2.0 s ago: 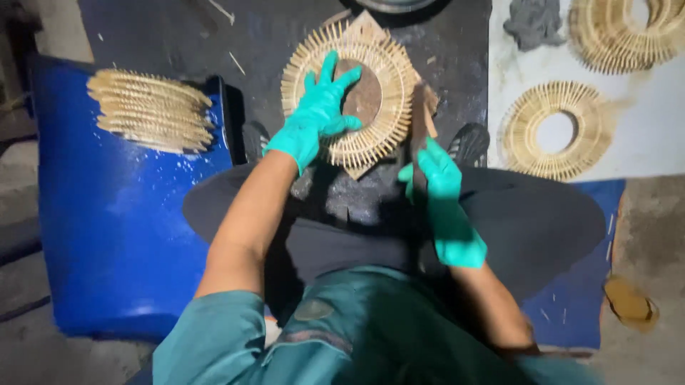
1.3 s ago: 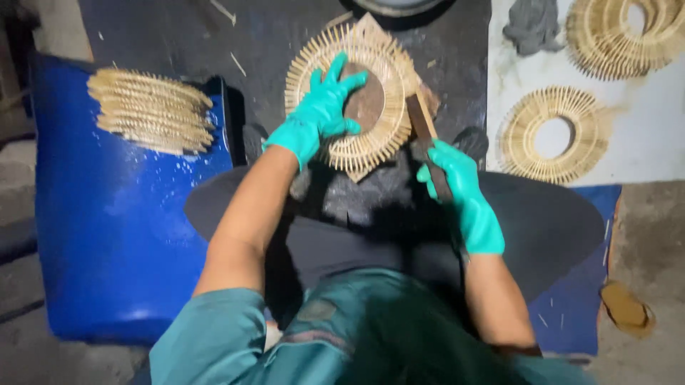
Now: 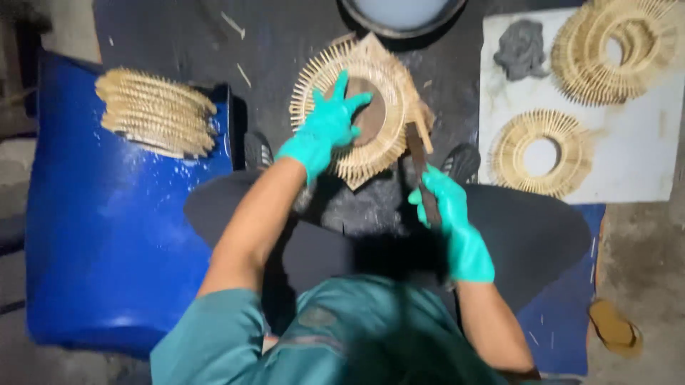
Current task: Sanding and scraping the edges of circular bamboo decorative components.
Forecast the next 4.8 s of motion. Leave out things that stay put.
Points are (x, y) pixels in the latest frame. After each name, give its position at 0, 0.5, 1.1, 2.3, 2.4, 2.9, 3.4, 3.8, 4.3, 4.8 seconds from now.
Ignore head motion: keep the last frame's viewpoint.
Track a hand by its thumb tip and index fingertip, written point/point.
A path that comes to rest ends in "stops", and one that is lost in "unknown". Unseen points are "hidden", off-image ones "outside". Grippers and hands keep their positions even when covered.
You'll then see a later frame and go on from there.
long dark knife: (424, 180) (431, 172) (503, 177) (460, 190) (459, 191) (453, 203) (447, 192) (483, 176) (443, 152) (426, 163)
left hand: (354, 135)/(368, 97) (373, 137)/(360, 83) (371, 134)/(350, 82) (358, 143)/(356, 86) (351, 145)/(358, 88) (352, 137)/(361, 92) (351, 140)/(365, 87) (358, 136)/(362, 84) (364, 130)/(357, 74) (368, 130)/(361, 75)
right hand: (429, 176)/(420, 165) (436, 167)/(432, 153) (474, 151)/(457, 137) (409, 165)/(405, 150) (411, 164)/(404, 149) (401, 169)/(395, 152) (404, 166)/(396, 149) (425, 158)/(418, 154) (444, 154)/(443, 134) (426, 164)/(421, 148)

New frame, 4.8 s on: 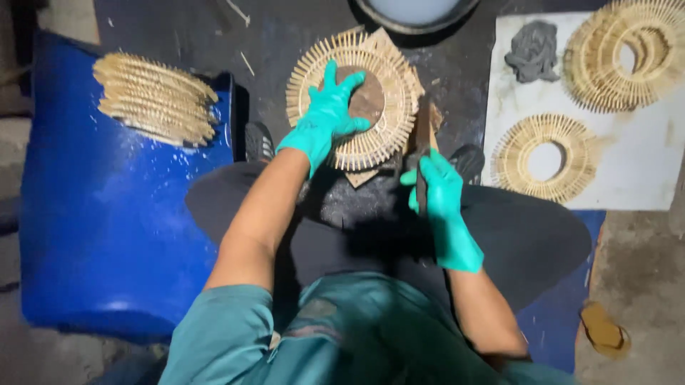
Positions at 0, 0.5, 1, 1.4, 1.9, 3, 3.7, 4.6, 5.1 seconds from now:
long dark knife: (423, 166) (424, 178) (425, 178) (419, 185) (425, 181) (424, 187) (426, 190) (455, 147) (448, 186)
left hand: (366, 130)/(361, 75) (363, 133)/(361, 79) (368, 127)/(343, 78) (368, 133)/(349, 79) (370, 134)/(350, 82) (366, 136)/(351, 81) (361, 141)/(349, 89) (352, 140)/(351, 85) (356, 134)/(344, 77)
right hand: (423, 167)/(418, 151) (425, 167)/(421, 156) (425, 175)/(418, 163) (422, 174)/(416, 167) (422, 169)/(413, 163) (422, 172)/(415, 162) (421, 169)/(415, 159) (410, 135)/(392, 121) (442, 141)/(463, 120)

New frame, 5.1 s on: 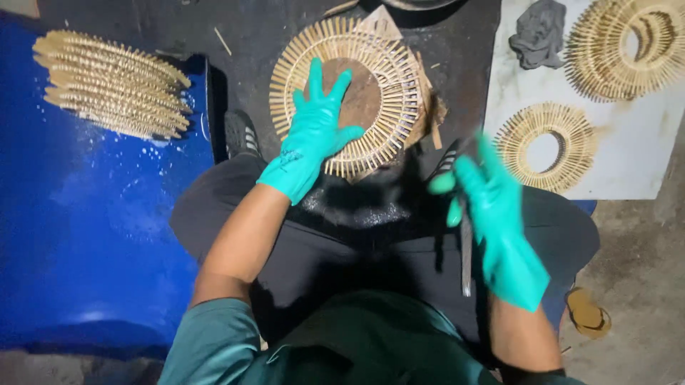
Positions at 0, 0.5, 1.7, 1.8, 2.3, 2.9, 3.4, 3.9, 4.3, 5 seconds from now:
long dark knife: (466, 209) (428, 219) (481, 117) (496, 113) (453, 75) (469, 83) (471, 91) (472, 90) (468, 93) (498, 96)
thin bamboo stick: (429, 102) (429, 102) (447, 87) (457, 73) (394, 97) (424, 101) (423, 107) (426, 106) (425, 108) (435, 94)
left hand: (359, 137)/(347, 72) (364, 130)/(342, 70) (365, 138)/(352, 76) (366, 130)/(350, 74) (362, 91)/(365, 81) (362, 141)/(343, 76) (359, 143)/(348, 77) (365, 141)/(351, 75) (363, 141)/(351, 76) (362, 144)/(358, 77)
right hand: (463, 160)/(485, 134) (424, 189)/(425, 167) (454, 116)/(448, 129) (468, 108)/(465, 117) (420, 98)/(425, 95) (449, 99)/(466, 99) (450, 106)/(466, 108) (451, 106)/(466, 108) (450, 110)/(471, 109) (465, 101)/(476, 104)

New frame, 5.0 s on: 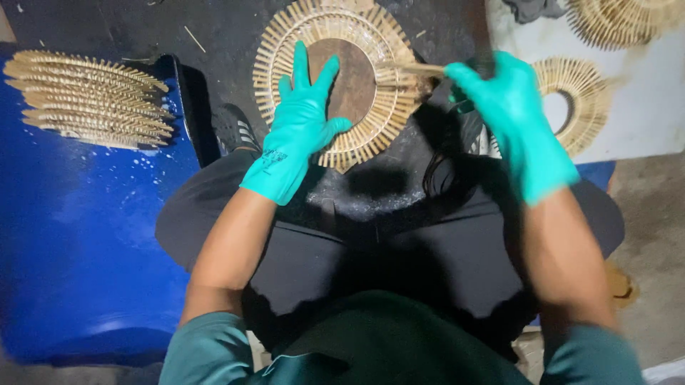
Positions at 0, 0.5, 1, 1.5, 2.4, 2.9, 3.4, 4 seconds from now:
long dark knife: (484, 64) (466, 201) (482, 189) (545, 122) (531, 127) (539, 130) (521, 81) (486, 78)
thin bamboo stick: (415, 68) (363, 149) (375, 140) (427, 93) (397, 118) (405, 120) (431, 92) (411, 99)
left hand: (347, 130)/(335, 60) (352, 118)/(343, 56) (342, 123)/(346, 64) (345, 120)/(341, 69) (351, 123)/(348, 65) (341, 129)/(351, 75) (350, 130)/(344, 66) (342, 133)/(350, 70)
right hand: (449, 73)/(462, 75) (397, 168)/(393, 150) (416, 158)/(415, 142) (470, 104)/(476, 100) (440, 116)/(444, 108) (444, 120)/(448, 107) (470, 97)/(480, 100) (448, 93)/(462, 90)

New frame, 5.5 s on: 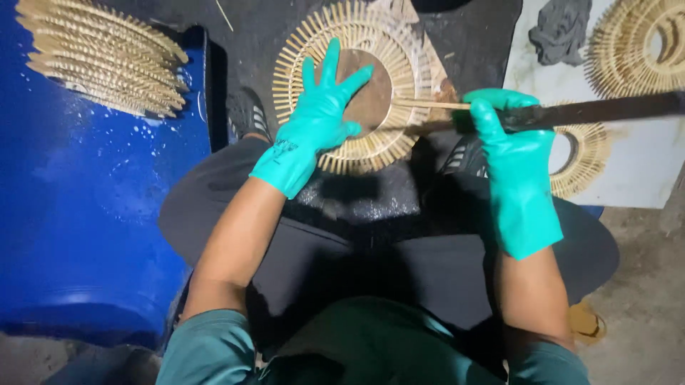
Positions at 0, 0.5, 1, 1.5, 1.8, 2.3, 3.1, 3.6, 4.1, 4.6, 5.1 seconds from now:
long dark knife: (551, 115) (496, 96) (548, 119) (549, 124) (534, 98) (499, 94) (562, 141) (561, 117) (501, 102) (569, 125) (510, 96)
thin bamboo stick: (432, 104) (425, 106) (418, 111) (422, 115) (447, 96) (426, 106) (418, 127) (442, 105) (430, 110) (433, 112) (442, 100)
left hand: (354, 134)/(369, 71) (364, 137)/(364, 69) (364, 132)/(365, 66) (355, 134)/(371, 76) (367, 130)/(359, 64) (360, 136)/(372, 69) (361, 130)/(371, 67) (347, 129)/(380, 94) (369, 137)/(376, 69) (367, 136)/(381, 75) (370, 140)/(370, 73)
right hand: (475, 107)/(479, 99) (459, 110)/(476, 115) (462, 109)/(467, 100) (464, 114)/(466, 105) (487, 104)/(494, 108) (461, 109)/(476, 103) (464, 121)/(465, 110) (489, 113)/(492, 106) (462, 117)/(471, 116) (478, 111)/(483, 104) (476, 104)/(491, 106)

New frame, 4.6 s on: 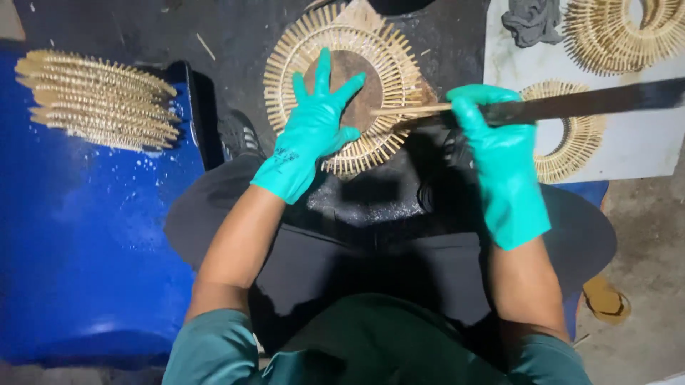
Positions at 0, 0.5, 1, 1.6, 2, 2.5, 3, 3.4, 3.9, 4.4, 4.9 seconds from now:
spoked bamboo ring: (342, 90) (347, 98) (347, 98) (346, 100) (345, 103) (345, 105) (338, 109) (336, 104) (340, 101) (346, 109) (345, 100)
long dark knife: (546, 109) (493, 86) (483, 92) (482, 82) (487, 78) (459, 196) (436, 205) (428, 209) (471, 162) (464, 108) (477, 171)
thin bamboo stick: (413, 109) (427, 97) (420, 106) (420, 98) (421, 97) (425, 154) (422, 169) (425, 166) (429, 137) (416, 88) (450, 130)
left hand: (356, 139)/(363, 78) (359, 143)/(351, 78) (352, 147)/(357, 83) (350, 150)/(351, 86) (345, 151)/(356, 92) (350, 149)/(354, 89) (349, 146)/(350, 84) (350, 139)/(341, 79) (342, 135)/(335, 79) (353, 151)/(343, 89) (355, 146)/(344, 81)
right hand: (456, 104)/(461, 97) (460, 98)/(476, 98) (453, 103)/(466, 96) (452, 96)/(470, 88) (454, 92)/(475, 89) (450, 150)/(430, 141) (419, 161)/(403, 155) (428, 173)/(412, 165) (454, 143)/(467, 115) (449, 79)/(495, 26) (470, 123)/(446, 123)

